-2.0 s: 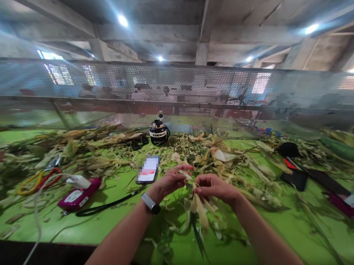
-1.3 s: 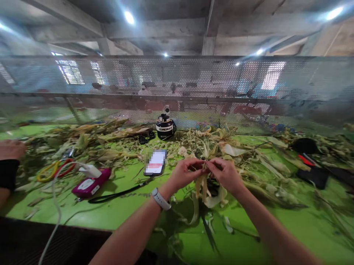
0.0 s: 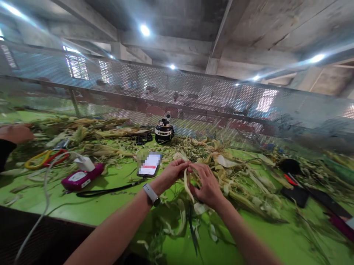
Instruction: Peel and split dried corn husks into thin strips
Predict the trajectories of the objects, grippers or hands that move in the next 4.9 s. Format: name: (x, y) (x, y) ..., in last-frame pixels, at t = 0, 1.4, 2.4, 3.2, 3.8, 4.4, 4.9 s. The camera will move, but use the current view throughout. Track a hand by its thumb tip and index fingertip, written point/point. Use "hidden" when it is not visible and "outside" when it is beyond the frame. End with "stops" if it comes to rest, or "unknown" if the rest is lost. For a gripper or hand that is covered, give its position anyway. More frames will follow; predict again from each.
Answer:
dried corn husk strips: (187, 175) (205, 161) (205, 163) (208, 162) (203, 172) (204, 171) (202, 169)
left hand: (192, 165)/(190, 167) (184, 170)/(197, 166) (198, 175)/(195, 166) (189, 157)/(188, 161) (205, 181)/(198, 178) (202, 175)/(199, 174) (201, 181)/(197, 172)
right hand: (191, 182)/(188, 167) (211, 165)/(208, 164) (202, 169)/(203, 170) (205, 168)/(205, 169) (209, 161)/(211, 167) (206, 164)/(205, 165) (204, 167)/(203, 165)

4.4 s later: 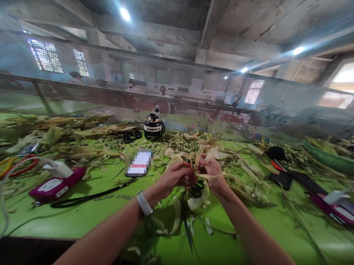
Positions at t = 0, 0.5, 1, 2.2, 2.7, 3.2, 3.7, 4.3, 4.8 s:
dried corn husk strips: (197, 166) (195, 164) (190, 169) (190, 162) (186, 170) (187, 163) (190, 169) (190, 171) (178, 162)
left hand: (194, 170)/(191, 169) (194, 176)/(190, 167) (189, 170)/(190, 166) (192, 173)/(194, 170) (194, 172)/(194, 171) (194, 169)/(193, 168) (194, 169)/(187, 174) (195, 168)/(189, 177) (186, 158)/(184, 162)
right hand: (198, 159)/(198, 159) (196, 162)/(195, 160) (199, 159)/(197, 155) (191, 168)/(187, 166) (194, 172)/(189, 169) (194, 161)/(194, 165) (192, 166)/(191, 169) (205, 153)/(205, 158) (222, 152)/(219, 156)

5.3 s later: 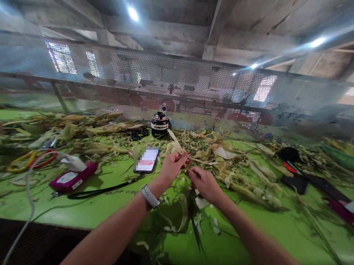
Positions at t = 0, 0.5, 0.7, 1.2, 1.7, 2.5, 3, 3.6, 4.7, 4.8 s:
dried corn husk strips: (181, 153) (187, 154) (188, 153) (187, 156) (183, 154) (194, 163) (201, 162) (200, 163) (203, 167) (203, 167)
left hand: (191, 157)/(190, 156) (198, 164)/(198, 165) (199, 167)/(199, 163) (198, 165)/(196, 162) (189, 158)/(184, 159) (196, 173)/(192, 177) (201, 173)/(199, 175) (199, 165)/(193, 160) (195, 165)/(197, 159) (194, 165)/(194, 158)
right hand: (188, 173)/(188, 179) (198, 163)/(197, 168) (198, 163)/(198, 167) (197, 161)/(200, 163) (193, 168)/(206, 152) (198, 165)/(200, 168) (205, 161)/(205, 163) (207, 157)/(206, 163) (201, 159)/(201, 159) (201, 160)/(202, 161)

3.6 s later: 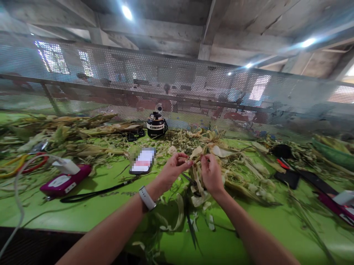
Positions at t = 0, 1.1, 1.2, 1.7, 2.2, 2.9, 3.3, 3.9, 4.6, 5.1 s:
dried corn husk strips: (195, 162) (198, 166) (198, 165) (198, 166) (191, 163) (193, 162) (194, 156) (191, 161) (190, 167) (188, 167)
left hand: (194, 164)/(188, 159) (191, 164)/(192, 158) (189, 164)/(190, 157) (195, 163)/(193, 168) (189, 157)/(187, 159) (194, 166)/(192, 170) (193, 163)/(191, 165) (191, 162)/(188, 166) (190, 163)/(187, 167) (192, 167)/(189, 171)
right hand: (202, 156)/(201, 161) (196, 158)/(197, 158) (197, 159)/(197, 159) (198, 158)/(198, 160) (193, 162)/(191, 161) (198, 159)/(196, 162) (196, 159)/(199, 158) (206, 166)/(201, 156) (200, 171)/(192, 167) (196, 173)/(192, 174)

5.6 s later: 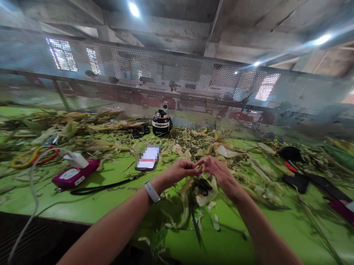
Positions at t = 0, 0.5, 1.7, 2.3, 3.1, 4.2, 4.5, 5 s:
dried corn husk strips: (198, 170) (197, 166) (198, 164) (198, 161) (197, 173) (197, 204) (201, 165) (199, 164)
left hand: (203, 173)/(199, 177) (201, 168)/(198, 170) (204, 170)/(198, 164) (200, 168)/(197, 166) (203, 177)/(202, 179) (209, 188)/(213, 181) (204, 170)/(205, 172) (206, 169)/(206, 177)
right hand: (209, 160)/(199, 168) (203, 162)/(201, 165) (199, 166)/(201, 158) (203, 163)/(202, 160) (196, 167)/(198, 169) (192, 174)/(194, 174) (220, 152)/(215, 156) (203, 158)/(202, 166)

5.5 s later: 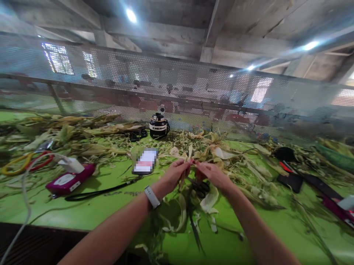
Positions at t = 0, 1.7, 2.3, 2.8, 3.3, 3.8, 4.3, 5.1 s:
dried corn husk strips: (188, 163) (181, 165) (183, 170) (188, 165) (194, 169) (198, 170) (191, 176) (203, 174)
right hand: (196, 162)/(199, 175) (184, 190)/(191, 194) (196, 160)/(193, 175) (200, 163)/(199, 173) (203, 158)/(202, 164) (199, 162)/(202, 155) (189, 171)/(187, 170) (201, 159)/(204, 164)

